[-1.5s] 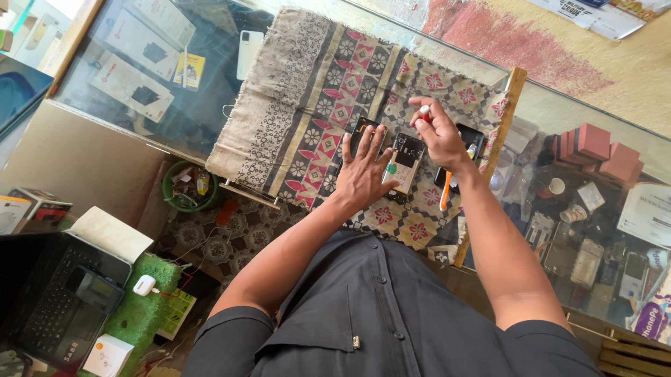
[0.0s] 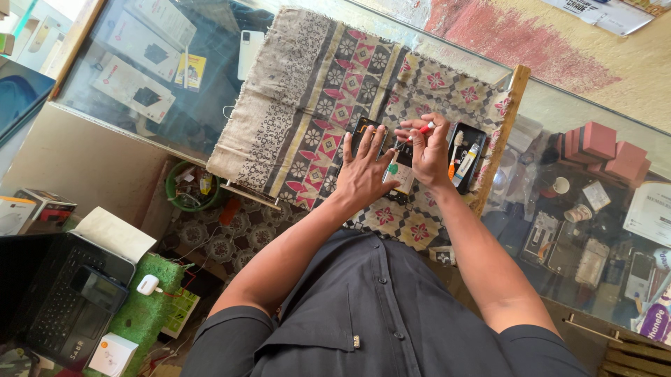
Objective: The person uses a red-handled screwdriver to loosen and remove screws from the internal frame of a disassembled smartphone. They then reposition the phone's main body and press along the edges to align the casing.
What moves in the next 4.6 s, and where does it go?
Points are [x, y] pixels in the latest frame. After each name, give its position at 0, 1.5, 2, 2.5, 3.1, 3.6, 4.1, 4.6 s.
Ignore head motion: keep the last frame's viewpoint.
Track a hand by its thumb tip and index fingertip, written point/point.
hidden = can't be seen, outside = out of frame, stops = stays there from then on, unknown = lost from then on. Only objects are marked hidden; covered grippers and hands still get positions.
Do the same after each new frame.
red-handled screwdriver with white cap: [419, 131] [414, 137] [409, 133] [407, 136] [410, 136] [406, 135] [411, 139] [423, 126]
left hand: [398, 185]/[392, 150] [399, 185]/[395, 153] [398, 186]/[394, 156] [399, 186]/[394, 156] [398, 187]/[393, 158] [398, 187]/[394, 158] [399, 187]/[393, 158] [392, 207]/[397, 194]
right hand: [410, 120]/[420, 106] [399, 128]/[405, 111] [397, 132]/[401, 116] [408, 131]/[405, 111] [398, 131]/[404, 114] [399, 128]/[397, 112] [397, 126]/[402, 118] [414, 123]/[423, 97]

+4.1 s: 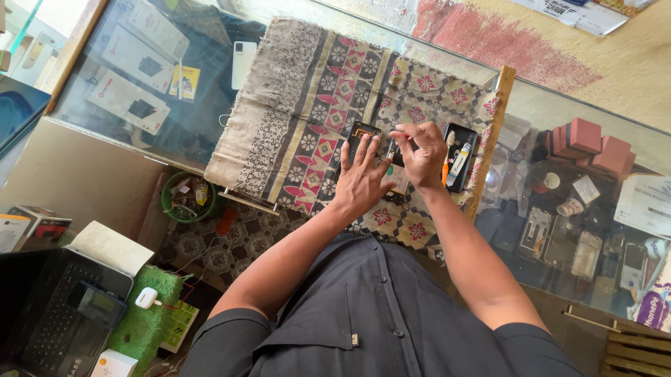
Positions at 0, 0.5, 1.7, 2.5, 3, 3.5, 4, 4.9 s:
red-handled screwdriver with white cap: [405, 138] [416, 125] [399, 129] [423, 137] [426, 133] [444, 119] [440, 123] [438, 124]
left hand: [395, 186]/[388, 158] [389, 206]/[394, 193] [374, 207]/[357, 211] [402, 182]/[400, 149] [402, 182]/[400, 149] [413, 183]/[411, 141] stops
right hand: [391, 127]/[395, 118] [407, 122]/[415, 97] [393, 130]/[399, 134] [414, 135]/[414, 132] [419, 128]/[411, 129] [441, 111]/[445, 98] [437, 114]/[441, 102] [435, 115]/[438, 103]

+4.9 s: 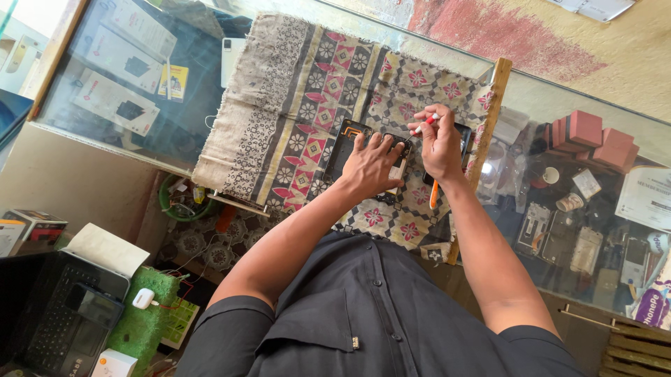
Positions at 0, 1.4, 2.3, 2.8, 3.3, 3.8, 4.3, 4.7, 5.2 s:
red-handled screwdriver with white cap: [425, 125] [421, 130] [421, 129] [421, 131] [415, 128] [414, 132] [414, 135] [342, 162] [325, 173]
left hand: [402, 186]/[400, 143] [379, 216]/[380, 195] [379, 215]/[380, 193] [379, 213]/[379, 192] [377, 214]/[379, 194] [378, 214]/[379, 194] [375, 215]/[377, 196] [373, 221]/[375, 204] [372, 220]/[371, 208]
right hand: [421, 116]/[424, 104] [409, 121]/[419, 104] [415, 120]/[419, 103] [407, 122]/[418, 104] [407, 123]/[412, 102] [409, 126]/[415, 109] [405, 130]/[415, 112] [336, 162]/[335, 157] [320, 165]/[327, 167]

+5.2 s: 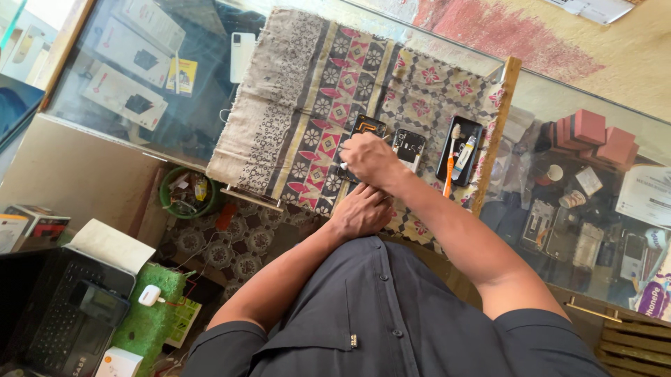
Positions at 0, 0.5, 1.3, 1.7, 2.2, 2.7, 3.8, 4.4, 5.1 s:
red-handled screwdriver with white cap: [346, 167] [355, 155] [456, 130] [440, 126] [412, 125] [406, 125] [434, 119] stops
left hand: [391, 214]/[390, 201] [395, 213]/[395, 198] [395, 208]/[394, 194] [392, 204]/[394, 194] [391, 203]/[393, 193] [390, 204]/[391, 193] [405, 171]/[395, 137] stops
right hand: [342, 158]/[348, 160] [353, 158]/[361, 153] [443, 128]/[447, 131] [428, 128]/[431, 127] [400, 127]/[403, 123] [404, 122]/[400, 123] [438, 101]/[449, 85] [436, 100]/[446, 85] [434, 99]/[442, 84]

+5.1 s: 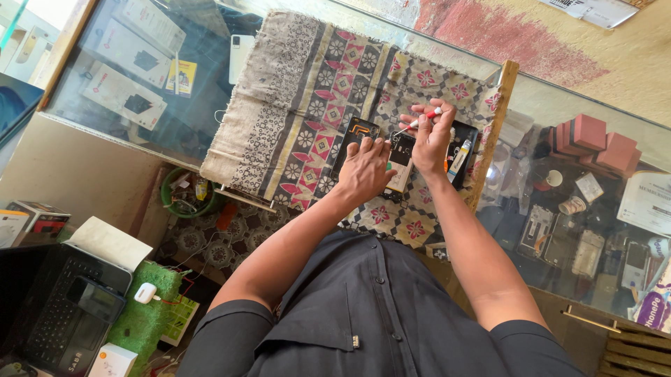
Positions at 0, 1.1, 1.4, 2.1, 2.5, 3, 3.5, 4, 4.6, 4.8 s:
red-handled screwdriver with white cap: [419, 120] [417, 119] [418, 120] [417, 119] [417, 117] [418, 116] [411, 117] [399, 122] stops
left hand: [395, 174]/[385, 142] [396, 173]/[386, 142] [396, 173]/[386, 141] [396, 173]/[387, 139] [397, 173]/[389, 135] [397, 172]/[388, 134] [397, 172]/[388, 135] [397, 181]/[395, 167] [392, 212]/[393, 191] [391, 212]/[394, 192]
right hand: [422, 102]/[430, 87] [419, 101]/[426, 85] [419, 101]/[426, 85] [418, 100]/[424, 84] [418, 98]/[425, 82] [418, 98]/[425, 82] [404, 106]/[410, 89] [393, 118]/[390, 96] [391, 117]/[392, 96] [390, 110]/[392, 95]

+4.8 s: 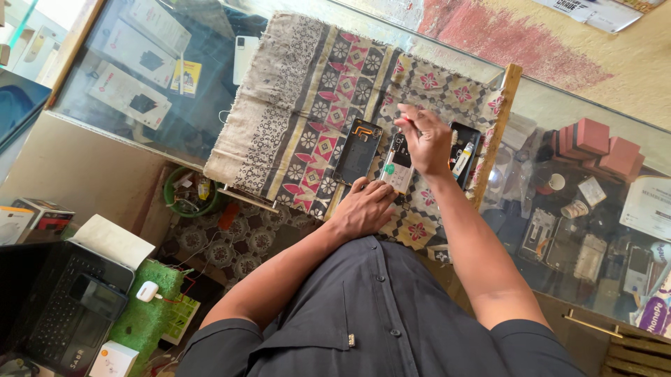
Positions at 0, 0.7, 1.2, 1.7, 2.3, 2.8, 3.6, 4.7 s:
red-handled screwdriver with white cap: [404, 123] [405, 123] [408, 123] [404, 122] [357, 149] [343, 149] [447, 137] [446, 137]
left hand: [393, 213]/[396, 193] [392, 213]/[396, 193] [390, 212]/[394, 193] [390, 213]/[394, 193] [387, 217]/[391, 201] [387, 216]/[389, 204] [390, 214]/[393, 198] [387, 209]/[370, 214]
right hand: [394, 112]/[396, 97] [396, 113]/[396, 100] [393, 114]/[399, 99] [395, 117]/[400, 98] [347, 149]/[351, 145] [338, 138]/[348, 139] [433, 133]/[442, 137] [433, 130]/[441, 135]

